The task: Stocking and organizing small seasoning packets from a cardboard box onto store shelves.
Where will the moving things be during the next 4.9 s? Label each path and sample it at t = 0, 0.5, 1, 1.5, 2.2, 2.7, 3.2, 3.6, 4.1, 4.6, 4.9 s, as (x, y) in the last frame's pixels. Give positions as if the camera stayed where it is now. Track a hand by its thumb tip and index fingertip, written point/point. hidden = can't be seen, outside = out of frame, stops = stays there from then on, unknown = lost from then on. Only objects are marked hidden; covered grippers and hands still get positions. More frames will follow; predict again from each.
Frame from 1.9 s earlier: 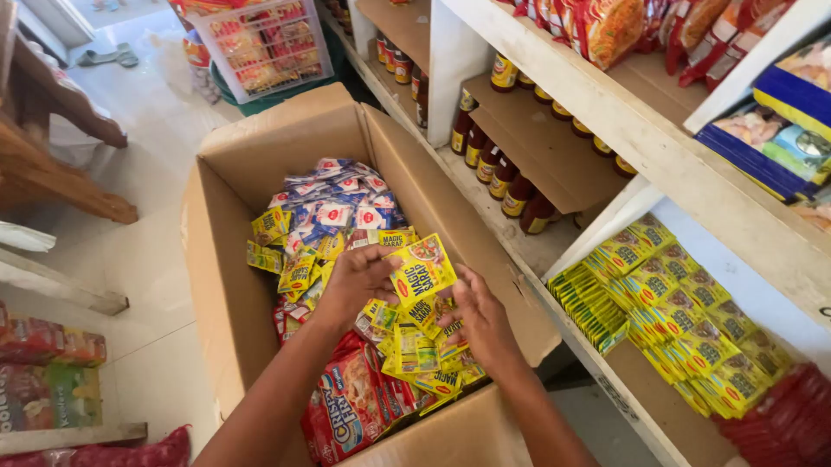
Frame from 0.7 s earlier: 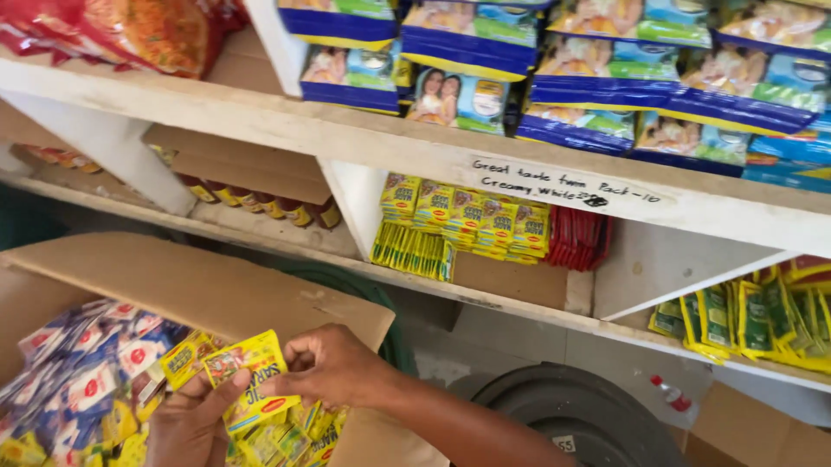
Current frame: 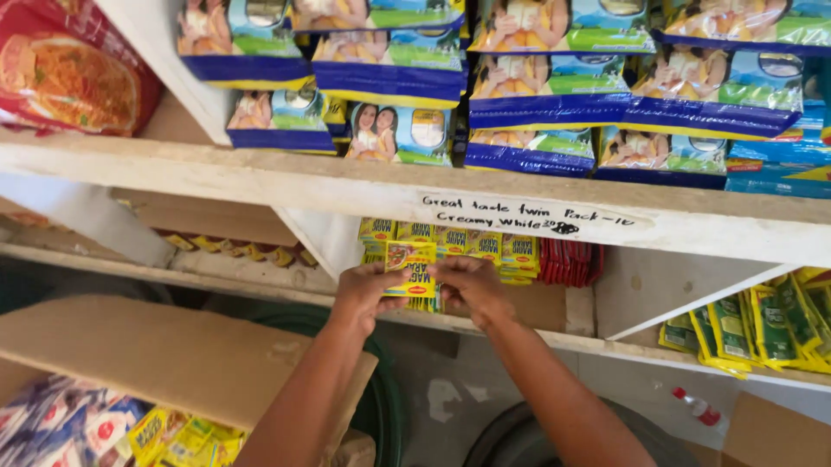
yellow Magic Sarap sachet: (410, 269) (429, 240) hidden hidden hidden hidden hidden hidden hidden hidden hidden
left hand: (406, 273)/(401, 272) (414, 236)/(402, 231) (421, 220)/(420, 213) (426, 246)/(427, 233) (404, 243)/(413, 228) (163, 416)/(192, 386) outside (224, 461)/(175, 434) outside outside outside
right hand: (432, 269)/(434, 272) (445, 228)/(447, 232) (455, 235)/(454, 240) (454, 240)/(453, 243) (426, 288)/(426, 282) outside outside outside outside/(204, 439) (200, 460)/(203, 442) outside

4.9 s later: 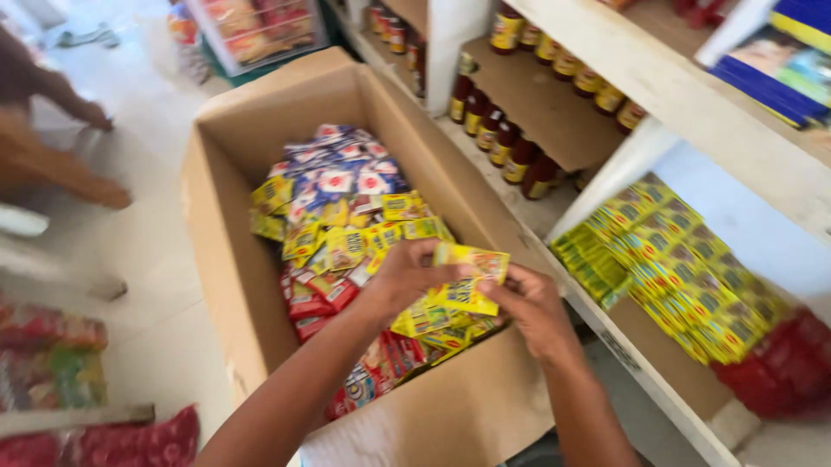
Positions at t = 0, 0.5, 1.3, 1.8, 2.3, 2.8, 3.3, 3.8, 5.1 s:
yellow Magic Sarap sachet: (469, 278) (651, 311) (795, 320) (773, 288) (740, 278) (730, 278) hidden hidden hidden
left hand: (468, 279)/(471, 265) (559, 278)/(556, 284) (700, 305)/(695, 300) (701, 285)/(692, 279) (680, 268)/(698, 267) (679, 271)/(693, 264) (680, 289)/(704, 261) (684, 286)/(707, 262) (358, 242)/(369, 231)
right hand: (482, 284)/(475, 270) (586, 312)/(576, 314) (738, 333)/(729, 335) (741, 311)/(732, 312) (732, 293)/(725, 293) (765, 246)/(771, 251) (704, 276)/(749, 261) (727, 247)/(757, 248) (452, 303)/(450, 290)

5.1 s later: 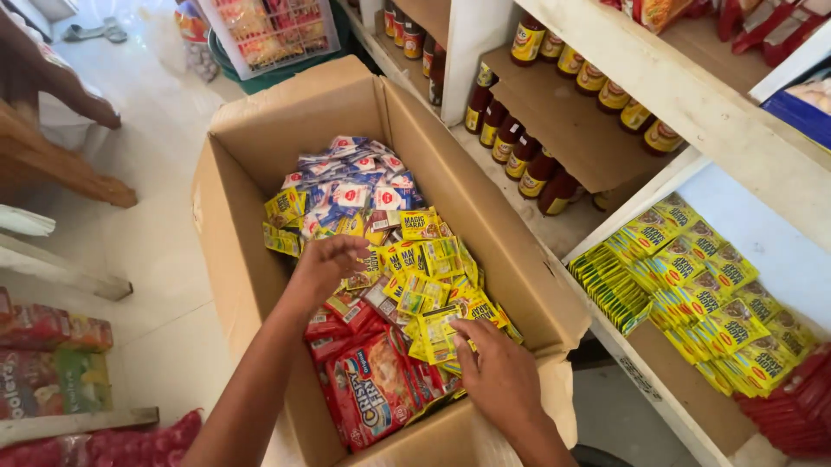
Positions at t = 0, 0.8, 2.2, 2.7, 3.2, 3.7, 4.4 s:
yellow Magic Sarap sachet: hidden hidden (482, 327) (544, 329) (711, 398) (764, 362) (777, 328)
left hand: (354, 261)/(365, 249) (424, 306)/(429, 264) (479, 312)/(481, 284) (512, 316)/(507, 322) (706, 385)/(690, 391) (747, 354)/(729, 358) (763, 308)/(771, 304)
right hand: (457, 341)/(455, 324) (447, 346)/(446, 336) (494, 332)/(492, 325) (598, 325)/(593, 303) (739, 422)/(723, 412) (792, 388)/(782, 388) outside

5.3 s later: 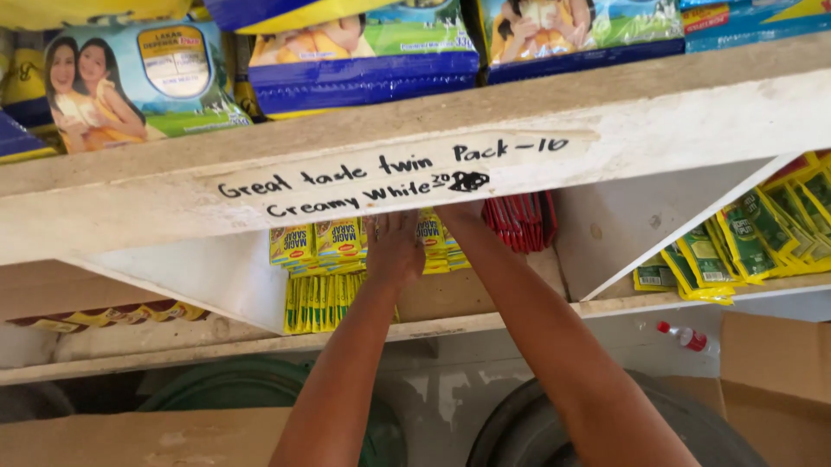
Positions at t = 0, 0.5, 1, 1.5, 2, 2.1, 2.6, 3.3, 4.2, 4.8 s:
yellow Magic Sarap sachet: hidden hidden outside outside outside outside outside outside (418, 380) (450, 225)
left hand: (422, 243)/(410, 206) (362, 403)/(380, 369) outside outside outside outside outside outside (401, 397)/(392, 370) (427, 246)/(421, 242)
right hand: (429, 168)/(447, 147) (370, 302)/(374, 288) outside outside outside outside outside outside (452, 387)/(447, 380) (467, 231)/(469, 224)

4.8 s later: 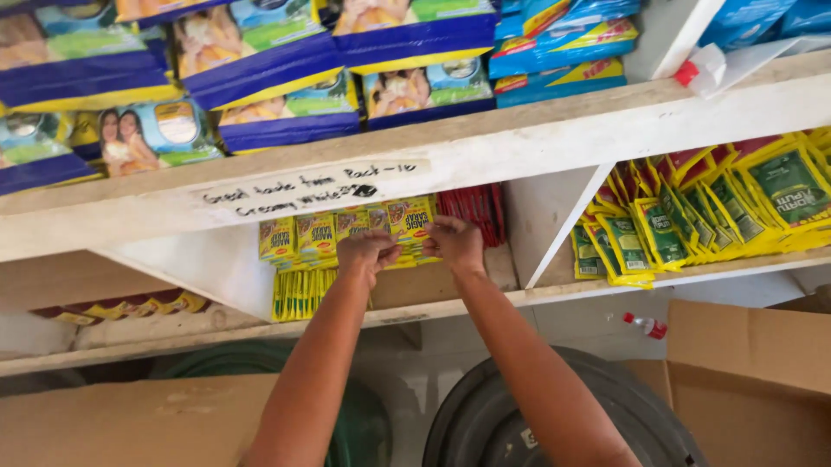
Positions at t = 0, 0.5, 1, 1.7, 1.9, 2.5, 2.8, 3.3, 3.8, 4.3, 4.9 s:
yellow Magic Sarap sachet: hidden hidden hidden hidden hidden outside outside outside outside (228, 426) (413, 267)
left hand: (394, 238)/(390, 235) (392, 221)/(389, 220) (401, 195)/(394, 190) (391, 212)/(395, 205) (371, 280)/(382, 276) outside outside outside outside (197, 445)/(207, 423) (400, 282)/(396, 277)
right hand: (426, 224)/(429, 220) (435, 209)/(438, 200) (428, 218)/(441, 199) (411, 253)/(404, 241) (386, 292)/(377, 277) outside outside outside outside (253, 425)/(261, 428) (426, 271)/(428, 276)

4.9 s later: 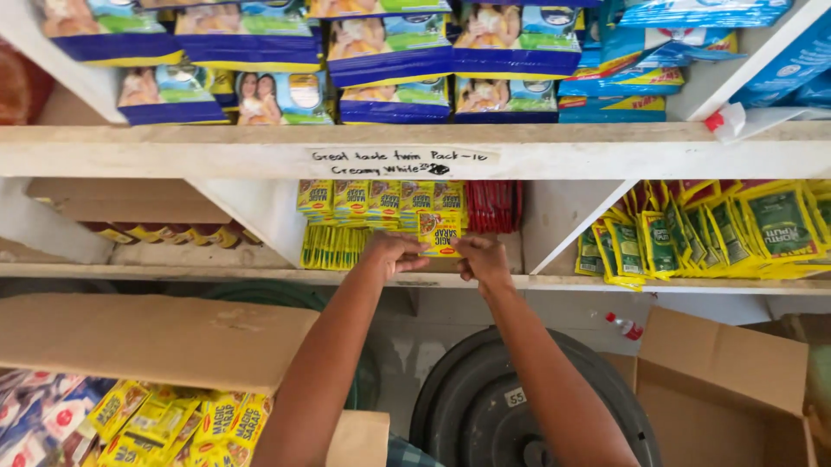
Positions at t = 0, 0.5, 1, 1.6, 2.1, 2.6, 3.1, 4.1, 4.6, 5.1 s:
yellow Magic Sarap sachet: (440, 235) (446, 205) stops
yellow Magic Sarap sachet: hidden hidden hidden hidden hidden (244, 409) (252, 405) (140, 422) (225, 392) (272, 349)
left hand: (426, 247)/(422, 242) (431, 206)/(424, 213) (435, 208)/(428, 208) (426, 216)/(422, 212) (285, 289)/(289, 287) (213, 418)/(206, 414) (258, 418)/(232, 393) (121, 448)/(116, 430) (208, 410)/(226, 402) (269, 375)/(270, 362)
right hand: (453, 241)/(453, 245) (461, 216)/(459, 217) (467, 211)/(463, 216) (456, 235)/(454, 240) (365, 284)/(354, 292) (217, 389)/(208, 392) (227, 384)/(215, 389) (217, 398)/(223, 361) (251, 377)/(256, 378) (302, 354)/(307, 355)

